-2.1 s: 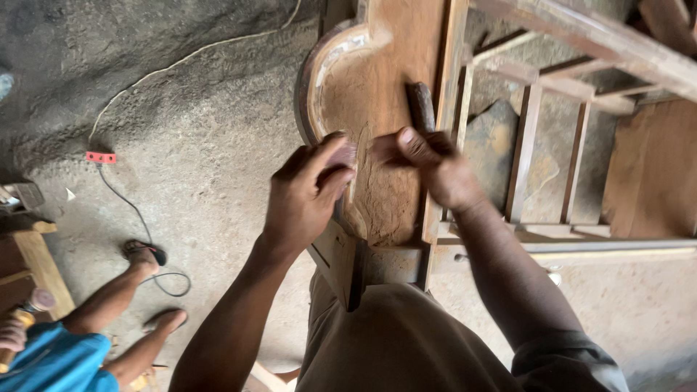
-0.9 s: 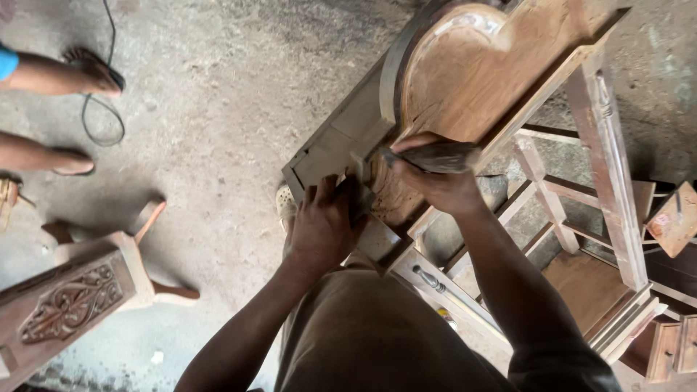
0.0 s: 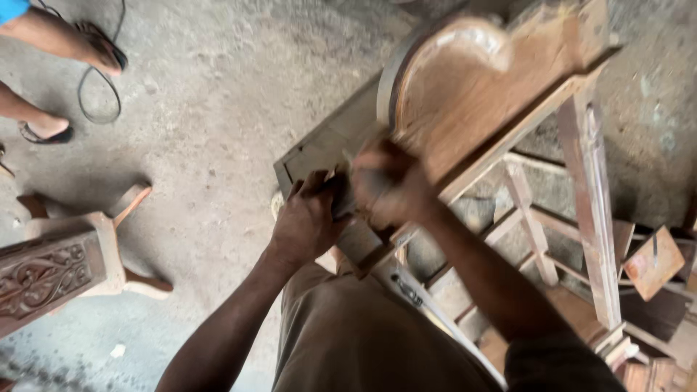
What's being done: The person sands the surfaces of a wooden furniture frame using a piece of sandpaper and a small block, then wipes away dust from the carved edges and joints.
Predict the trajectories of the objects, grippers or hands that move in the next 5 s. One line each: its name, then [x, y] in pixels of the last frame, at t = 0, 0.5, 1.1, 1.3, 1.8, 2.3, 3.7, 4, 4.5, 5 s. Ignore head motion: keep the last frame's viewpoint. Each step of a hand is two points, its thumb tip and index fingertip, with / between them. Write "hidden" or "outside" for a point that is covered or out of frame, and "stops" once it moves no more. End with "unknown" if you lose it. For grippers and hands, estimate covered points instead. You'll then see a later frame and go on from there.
scraper with dark wooden handle: [374, 183] [396, 148] [377, 189] [418, 141] [422, 134] [429, 125] [417, 82] [413, 74] [429, 50] [440, 17]
folded piece of sandpaper: [342, 195] [346, 194] [342, 193] [348, 190] [345, 188] [343, 187] [328, 187] stops
left hand: [353, 222]/[343, 175] [356, 221]/[344, 176] [359, 217]/[346, 170] [358, 219]/[343, 175] [355, 211]/[344, 173] [350, 209]/[341, 164] [337, 215]/[325, 169] [336, 217]/[325, 168] [336, 215]/[324, 169] [333, 213]/[321, 164]
right hand: [361, 173]/[374, 158] [365, 162]/[366, 152] [380, 191]/[374, 170] [389, 157]/[383, 154] [388, 153]/[378, 139] [404, 118]/[396, 110] [395, 88]/[400, 80] [387, 83]/[393, 76] [395, 55]/[404, 47] [404, 32]/[413, 26]

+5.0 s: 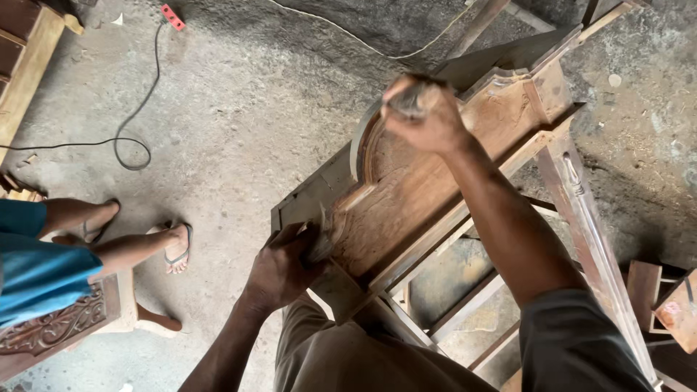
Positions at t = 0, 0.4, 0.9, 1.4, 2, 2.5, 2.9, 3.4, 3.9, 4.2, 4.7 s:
scraper with dark wooden handle: [409, 100] [389, 148] [401, 122] [392, 142] [388, 140] [439, 81] [394, 146] [398, 129] [390, 153] [392, 171] [386, 194]
right hand: [380, 113]/[387, 108] [370, 139]/[377, 137] [379, 122]/[385, 128] [404, 87]/[402, 82] [386, 117]/[390, 106] [410, 86]/[411, 79] [390, 114]/[394, 104] [370, 138]/[378, 126] [367, 157]/[371, 151] [372, 171]/[378, 176] [363, 196]/[374, 190]

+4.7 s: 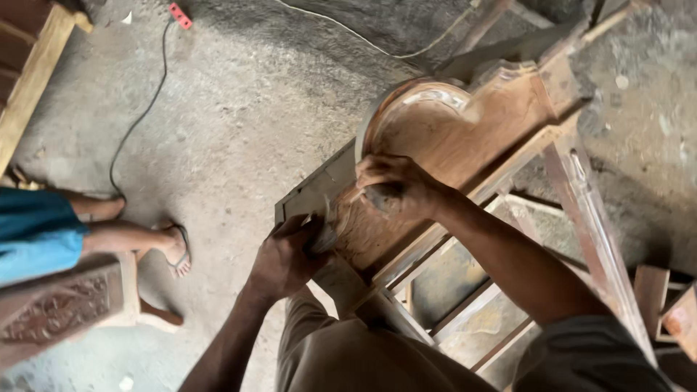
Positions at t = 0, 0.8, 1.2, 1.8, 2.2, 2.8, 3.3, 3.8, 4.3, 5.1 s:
scraper with dark wooden handle: [382, 196] [393, 153] [396, 165] [397, 201] [400, 166] [363, 226] [410, 153] [398, 170] [419, 176] [455, 162]
folded piece of sandpaper: [322, 236] [328, 241] [333, 240] [333, 244] [330, 239] [330, 237] [329, 236] [329, 231] [330, 233] [302, 259]
left hand: [330, 261]/[320, 215] [340, 263]/[325, 221] [341, 263]/[330, 222] [342, 266]/[331, 222] [341, 262]/[326, 222] [340, 256]/[327, 216] [338, 255]/[329, 216] [338, 252]/[328, 210] [339, 255]/[330, 213] [302, 287]/[305, 241]
right hand: [359, 198]/[370, 193] [373, 181]/[385, 185] [370, 182]/[374, 169] [383, 162]/[381, 150] [373, 171]/[377, 163] [349, 202]/[351, 197] [379, 172]/[379, 158] [384, 190]/[376, 178] [388, 192]/[388, 181] [425, 161]/[431, 151]

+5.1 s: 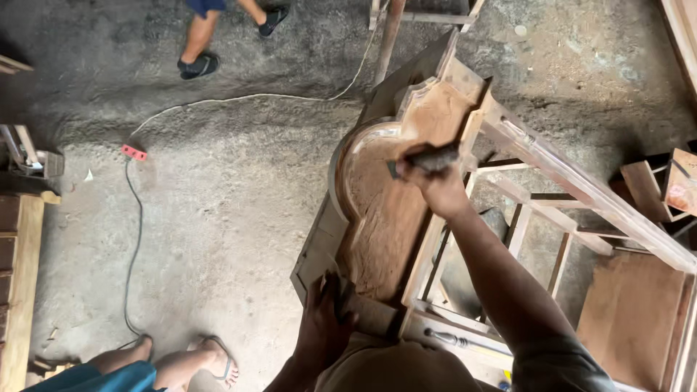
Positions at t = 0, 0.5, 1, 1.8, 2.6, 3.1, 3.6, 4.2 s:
scraper with dark wooden handle: [429, 161] [416, 132] [379, 150] [404, 128] [411, 130] [400, 126] [369, 152] [361, 177]
right hand: [406, 171]/[406, 161] [405, 117]/[391, 132] [370, 140]/[371, 136] [403, 114]/[396, 113] [381, 133]/[386, 123] [372, 140]/[372, 132] [359, 156]/[356, 142] [345, 173]/[345, 162]

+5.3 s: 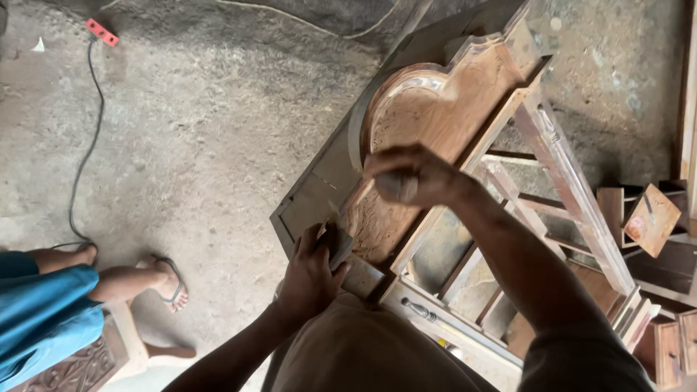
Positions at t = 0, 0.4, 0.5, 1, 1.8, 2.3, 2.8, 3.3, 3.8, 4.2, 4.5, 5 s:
scraper with dark wooden handle: [394, 186] [401, 135] [394, 120] [429, 130] [425, 176] [412, 181] [402, 208] [399, 210] [397, 207] [413, 176] [407, 188] [407, 200]
folded piece of sandpaper: [338, 245] [353, 239] [351, 233] [361, 224] [361, 227] [349, 220] [336, 214] [337, 211] [334, 212] [333, 205] [333, 213] [338, 204]
left hand: [348, 267]/[330, 229] [361, 257]/[343, 218] [363, 258]/[345, 221] [368, 246]/[356, 214] [373, 245]/[355, 209] [369, 233]/[358, 211] [342, 225]/[342, 200] [343, 223]/[343, 197] stops
right hand: [376, 187]/[363, 167] [380, 158]/[376, 147] [383, 154]/[379, 141] [401, 156]/[401, 143] [400, 180]/[403, 167] [381, 199]/[385, 186] [377, 209]/[379, 196] [377, 209]/[377, 197] [377, 210]/[376, 198] [385, 197]/[385, 182] [382, 205]/[381, 191] [380, 205]/[380, 193]

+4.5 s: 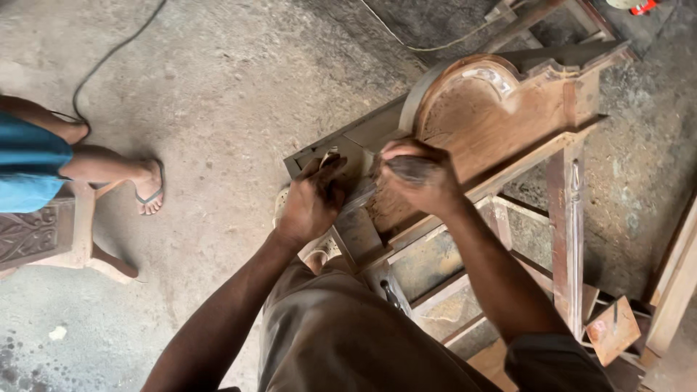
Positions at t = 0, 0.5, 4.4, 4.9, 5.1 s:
scraper with dark wooden handle: [411, 169] [406, 181] [381, 141] [376, 130] [370, 125]
right hand: [380, 178]/[385, 160] [378, 177]/[383, 163] [347, 127]/[366, 123] [344, 109]/[362, 113] [337, 109]/[353, 106]

